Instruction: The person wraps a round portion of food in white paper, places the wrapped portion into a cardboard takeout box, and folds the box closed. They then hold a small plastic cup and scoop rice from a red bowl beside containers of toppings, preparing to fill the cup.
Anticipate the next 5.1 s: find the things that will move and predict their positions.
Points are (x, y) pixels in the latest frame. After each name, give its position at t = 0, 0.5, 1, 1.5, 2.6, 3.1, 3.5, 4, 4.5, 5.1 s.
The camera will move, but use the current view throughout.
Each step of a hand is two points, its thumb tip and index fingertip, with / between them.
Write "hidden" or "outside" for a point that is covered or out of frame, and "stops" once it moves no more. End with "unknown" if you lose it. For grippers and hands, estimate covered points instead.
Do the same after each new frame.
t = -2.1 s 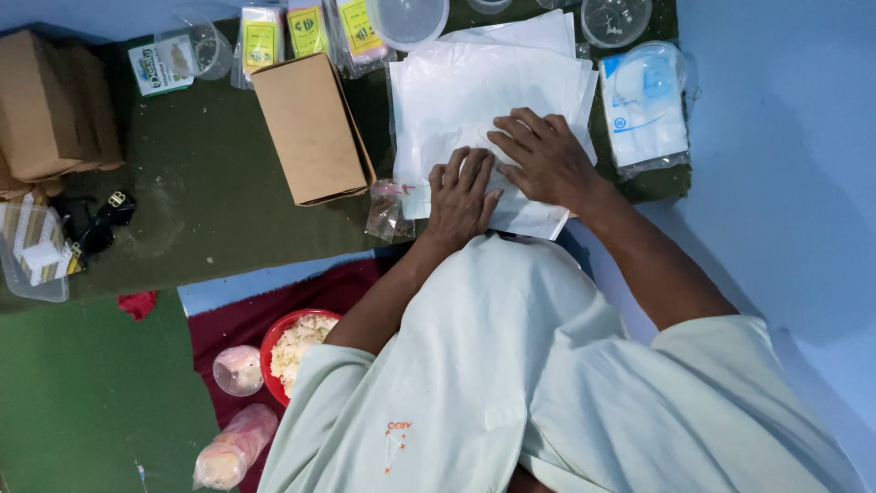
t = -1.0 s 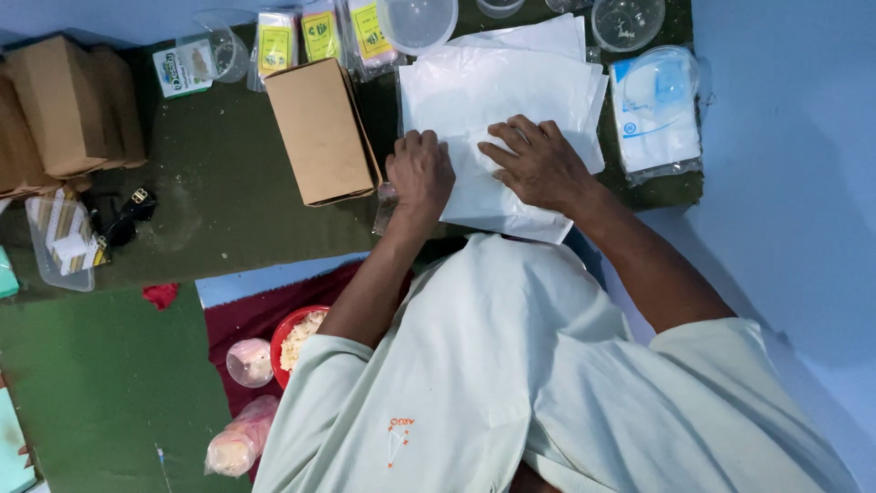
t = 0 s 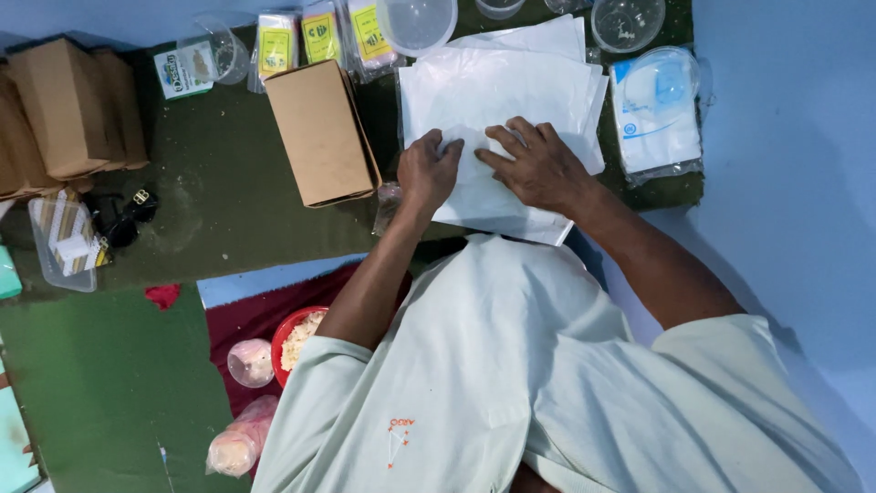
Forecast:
white paper-wrapped food portion: (476, 162) (481, 160) (503, 153) (512, 152) (511, 155) (512, 151) (511, 150) (510, 148) (507, 149) (498, 151)
left hand: (459, 144)/(448, 146) (474, 145)/(462, 154) (497, 149)/(489, 152) (498, 131)/(503, 140) (507, 167)/(509, 143) (507, 166)/(499, 129) (508, 169)/(503, 136) (508, 177)/(507, 144) (508, 175)/(506, 145) (505, 176)/(495, 145)
right hand: (491, 172)/(481, 151) (493, 175)/(485, 148) (500, 175)/(500, 117) (504, 195)/(515, 115) (524, 148)/(525, 152) (507, 148)/(531, 123) (524, 123)/(525, 128) (513, 128)/(521, 119) (520, 132)/(530, 117) (498, 146)/(496, 131)

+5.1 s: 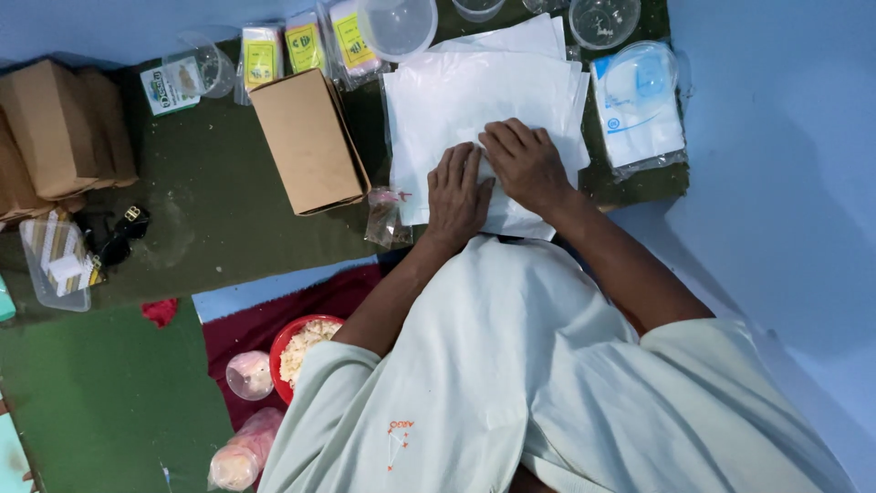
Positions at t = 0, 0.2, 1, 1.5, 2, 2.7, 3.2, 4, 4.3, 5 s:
white paper-wrapped food portion: (483, 153) (483, 152) (488, 151) (487, 150) (485, 151) (485, 150) (481, 146) (543, 86) (542, 83) (532, 87)
left hand: (492, 178)/(480, 148) (482, 174)/(475, 149) (487, 176)/(482, 149) (488, 176)/(482, 147) (486, 175)/(479, 147) (479, 175)/(469, 147) (481, 173)/(459, 144) (474, 176)/(470, 155) (476, 176)/(474, 158) (453, 216)/(450, 216)
right hand: (483, 149)/(480, 134) (488, 150)/(481, 129) (502, 166)/(491, 131) (496, 143)/(514, 129) (491, 143)/(503, 129) (485, 144)/(500, 136) (476, 142)/(491, 135) (530, 108)/(525, 88) (514, 106)/(517, 92) (498, 166)/(496, 147)

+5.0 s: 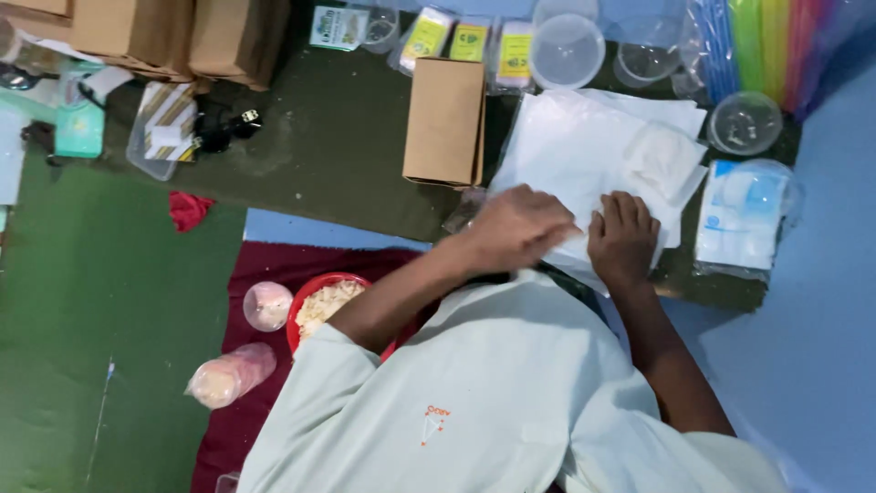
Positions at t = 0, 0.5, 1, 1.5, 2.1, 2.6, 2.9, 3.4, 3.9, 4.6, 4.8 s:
brown cardboard takeout box: (233, 30) (233, 30) (233, 30) (229, 10) (229, 5) (228, 6) (230, 11) (233, 12) (234, 8) stops
left hand: (572, 233)/(567, 233) (252, 63)/(239, 55) (239, 62)/(224, 60) (229, 49)/(231, 50) (217, 48)/(220, 56) (220, 47)/(221, 67) (235, 81)/(237, 90) (247, 70)/(197, 68) (264, 53)/(211, 39) (233, 29)/(222, 13) (225, 34)/(217, 5)

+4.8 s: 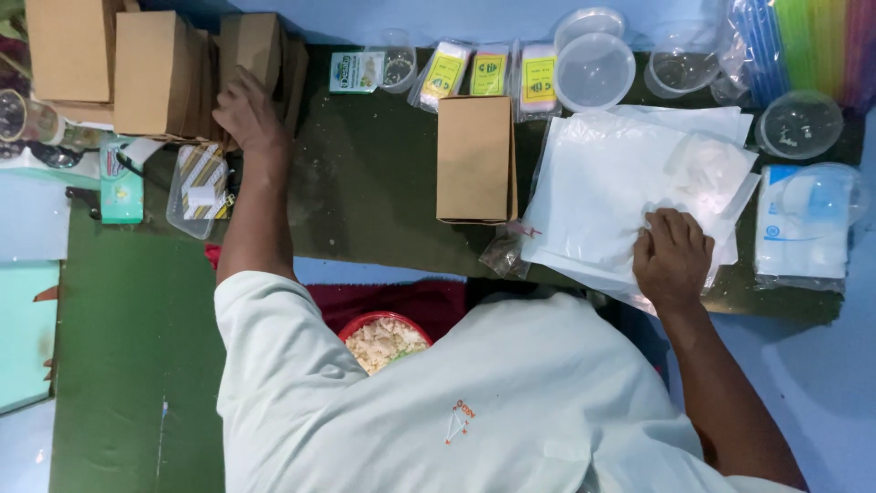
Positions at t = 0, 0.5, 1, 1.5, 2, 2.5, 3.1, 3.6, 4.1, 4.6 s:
brown cardboard takeout box: (250, 62) (256, 58) (263, 58) (300, 87) (489, 117) (609, 210) (586, 198) (587, 178) (616, 181) (612, 178)
left hand: (244, 90)/(234, 64) (231, 78)/(230, 77) (248, 91)/(216, 81) (257, 146)/(246, 132) (418, 175)/(420, 175) (572, 231)/(547, 218) (534, 247)/(506, 215) (555, 253)/(517, 221) (557, 249)/(540, 222) (595, 241)/(562, 205)
right hand: (648, 231)/(648, 216) (647, 231)/(647, 216) (647, 229)/(646, 215) (642, 227)/(644, 214) (638, 229)/(644, 212) (688, 235)/(669, 227) (650, 234)/(647, 229) (640, 223)/(649, 205) (582, 244)/(601, 237) (571, 235)/(585, 250)

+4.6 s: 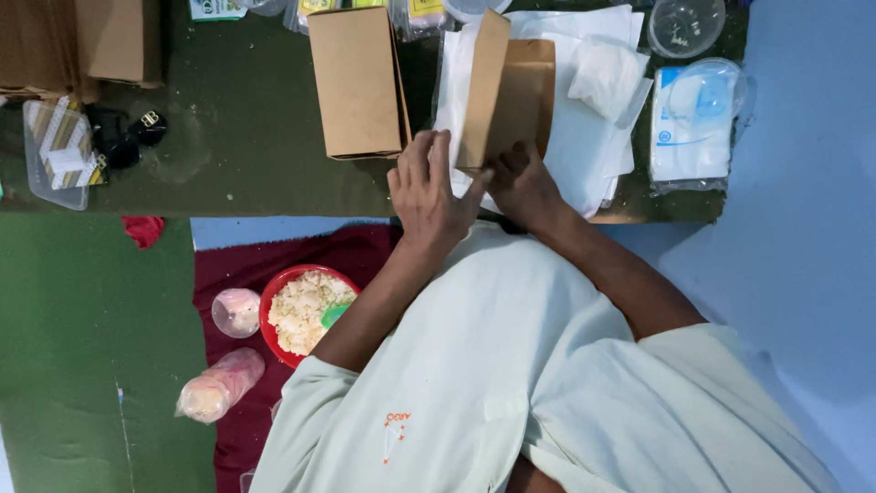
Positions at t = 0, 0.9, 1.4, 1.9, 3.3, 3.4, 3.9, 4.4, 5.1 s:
white paper-wrapped food portion: (608, 78) (608, 78) (608, 78) (608, 78) (596, 91) (596, 85) (503, 80) stops
brown cardboard takeout box: (508, 99) (477, 108) (467, 108) stops
left hand: (490, 168)/(446, 130) (407, 157)/(396, 155) (420, 121)/(386, 103) (406, 132)/(386, 121) (399, 132)/(390, 128) (397, 132)/(389, 128) (391, 134)/(389, 130) (400, 138)/(389, 131) (404, 138)/(380, 127)
right hand: (477, 165)/(493, 180) (479, 175)/(488, 178) (476, 171)/(485, 173) (489, 183)/(501, 158) (583, 100)/(609, 75) (584, 89)/(615, 69) (501, 74)/(520, 71) (504, 107)/(521, 72) (498, 111)/(505, 85)

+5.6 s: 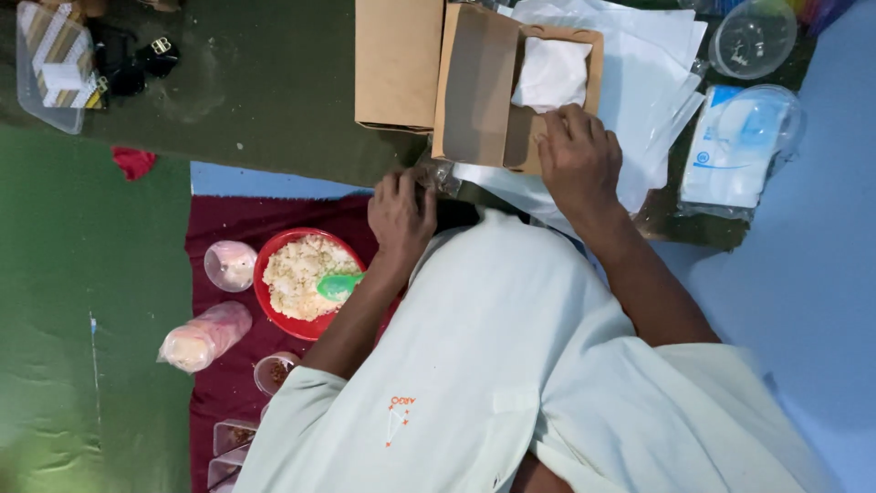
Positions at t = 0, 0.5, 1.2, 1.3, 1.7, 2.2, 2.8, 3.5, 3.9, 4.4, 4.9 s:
small zip bag of light brown topping: (430, 175) (426, 167) (420, 154) (415, 152) (374, 148) (481, 167) (553, 121) (527, 130) (528, 134) stops
left hand: (433, 189)/(416, 172) (458, 177)/(433, 155) (407, 161)/(407, 162) (397, 165)/(398, 166) (355, 168)/(363, 173) (453, 174)/(461, 179) (397, 174)/(403, 167) (440, 180)/(411, 157) (455, 183)/(418, 161) (441, 179)/(428, 172) (433, 206)/(425, 196)
right hand: (539, 138)/(548, 117) (531, 154)/(540, 140) (533, 150)/(539, 138) (533, 153)/(540, 139) (531, 148)/(535, 132) (492, 161)/(485, 154) (572, 100)/(564, 106) (543, 127)/(555, 130) (548, 136)/(557, 135) (543, 152)/(555, 134) (541, 163)/(548, 144)

